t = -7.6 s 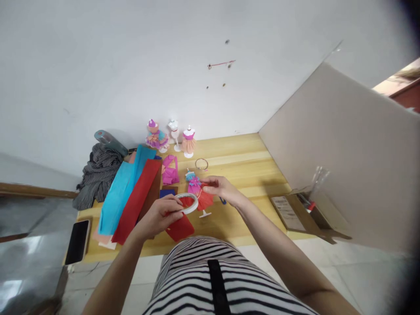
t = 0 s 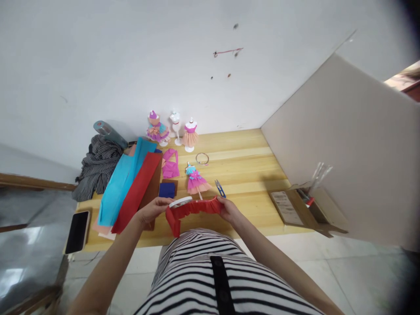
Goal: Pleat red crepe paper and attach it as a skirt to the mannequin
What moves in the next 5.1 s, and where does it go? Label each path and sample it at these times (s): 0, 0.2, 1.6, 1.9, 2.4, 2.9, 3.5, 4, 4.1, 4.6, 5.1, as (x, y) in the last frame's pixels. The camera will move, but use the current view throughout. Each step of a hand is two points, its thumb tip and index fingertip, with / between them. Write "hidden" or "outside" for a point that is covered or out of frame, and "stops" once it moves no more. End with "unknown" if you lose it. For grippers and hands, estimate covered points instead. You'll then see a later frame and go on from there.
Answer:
pleated red crepe paper strip: (190, 208) (193, 210) (193, 208) (192, 211) (191, 207) (194, 205) (197, 209) (200, 196) (202, 190) (220, 188) (212, 182)
white tape roll: (180, 202) (180, 206) (174, 221) (177, 225) (177, 220) (175, 217) (160, 234) (168, 231) (174, 225) (185, 222) (192, 213)
left hand: (172, 208)/(177, 209) (173, 211)/(176, 212) (176, 212)/(177, 212) (182, 219)/(183, 213) (184, 216)/(182, 211) (179, 208)/(179, 205) (178, 225)/(181, 220) (180, 210)/(183, 207) (181, 205)/(187, 205) (192, 200)/(200, 193) (184, 200)/(193, 199)

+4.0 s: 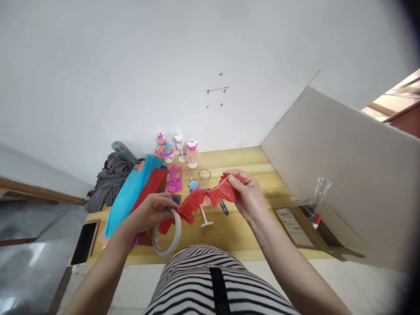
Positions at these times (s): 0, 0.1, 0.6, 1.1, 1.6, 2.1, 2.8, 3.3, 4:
pleated red crepe paper strip: (194, 202) (195, 196) (209, 194) (203, 189) (216, 197) (205, 212) (203, 202) (204, 201) (184, 177)
white tape roll: (167, 232) (172, 226) (182, 226) (189, 219) (188, 215) (189, 210) (189, 205) (184, 198) (187, 200)
left hand: (178, 214)/(181, 213) (179, 209)/(184, 210) (189, 207)/(196, 201) (183, 207)/(190, 206) (180, 202)/(186, 202) (180, 197)/(186, 185) (180, 193)/(185, 182) (168, 186)/(181, 172) (183, 187)/(177, 168)
right hand: (227, 176)/(226, 175) (229, 173)/(228, 172) (235, 158)/(237, 157) (226, 159)/(226, 160) (239, 190)/(233, 188) (231, 247)/(210, 252) (224, 212)/(219, 208) (237, 233)/(214, 217) (195, 185)/(187, 180)

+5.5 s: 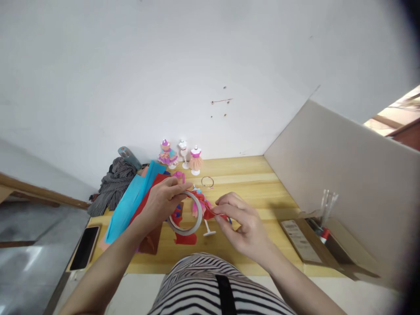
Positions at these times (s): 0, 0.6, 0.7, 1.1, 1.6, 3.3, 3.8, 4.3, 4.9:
pleated red crepe paper strip: (206, 208) (204, 213) (204, 214) (204, 204) (205, 194) (197, 216) (209, 229) (211, 214) (214, 211)
white tape roll: (184, 213) (183, 218) (183, 218) (188, 213) (195, 207) hidden (193, 216) (199, 218) (199, 224)
left hand: (183, 192)/(192, 184) (189, 197)/(197, 192) (189, 197)/(197, 192) (188, 193)/(194, 187) (187, 189)/(192, 188) unknown
right hand: (220, 213)/(213, 216) (222, 223)/(218, 236) (222, 224)/(216, 237) (221, 224)/(205, 226) (215, 209)/(208, 211) (205, 223)/(201, 188) (205, 203)/(202, 191) (210, 194)/(214, 199) (216, 191)/(215, 196)

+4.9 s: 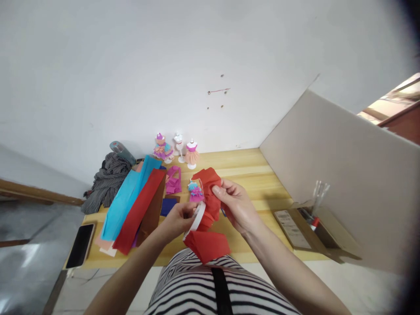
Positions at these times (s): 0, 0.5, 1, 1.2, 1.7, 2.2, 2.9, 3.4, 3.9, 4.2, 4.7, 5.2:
pleated red crepe paper strip: (211, 207) (206, 204) (206, 217) (206, 216) (204, 219) (206, 217) (206, 222) (206, 219) (208, 219) (208, 222) (208, 220) (204, 225)
white tape roll: (196, 220) (191, 213) (188, 218) (188, 216) (187, 214) (190, 218) (191, 225) (189, 215) (189, 217) (192, 225) (191, 215) (191, 218)
left hand: (210, 224)/(207, 219) (206, 223)/(202, 218) (204, 224)/(195, 222) (205, 223)/(199, 219) (202, 221)/(194, 220) (206, 224)/(196, 221) (207, 223)/(202, 222) (207, 223)/(198, 219) (207, 224)/(196, 221) (211, 224)/(202, 218) stops
right hand: (212, 187)/(212, 191) (210, 198)/(212, 187) (214, 199)/(215, 203) (215, 202)/(209, 202) (209, 206)/(209, 209) (217, 202)/(211, 208) (220, 192)/(221, 204) (209, 208)/(210, 213) (214, 209)/(213, 216) (215, 206)/(216, 216) (214, 209)/(214, 217) (210, 212)/(207, 204)

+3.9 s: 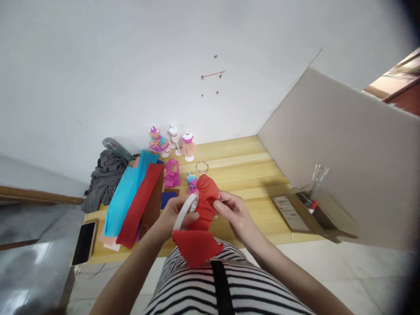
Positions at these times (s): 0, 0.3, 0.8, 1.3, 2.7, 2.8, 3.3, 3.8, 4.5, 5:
pleated red crepe paper strip: (205, 214) (205, 216) (206, 214) (201, 220) (197, 224) (199, 222) (206, 200) (195, 221) (192, 225) (192, 222)
white tape roll: (186, 213) (189, 220) (187, 210) (188, 214) (186, 218) (187, 220) (192, 221) (182, 220) (178, 217) (177, 214)
left hand: (204, 218)/(193, 215) (208, 219)/(200, 212) (208, 212)/(195, 210) (207, 220)/(198, 210) (202, 214)/(192, 208) (203, 214)/(193, 209) (197, 211)/(199, 193) (200, 213)/(195, 209) (198, 219)/(196, 213) (196, 217)/(193, 211)
right hand: (211, 203)/(210, 210) (212, 200)/(213, 209) (211, 203)/(212, 210) (206, 206)/(203, 198) (215, 204)/(206, 204) (218, 194)/(210, 202) (213, 193)/(206, 196) (211, 189)/(214, 194) (208, 191)/(207, 194) (210, 192)/(207, 193)

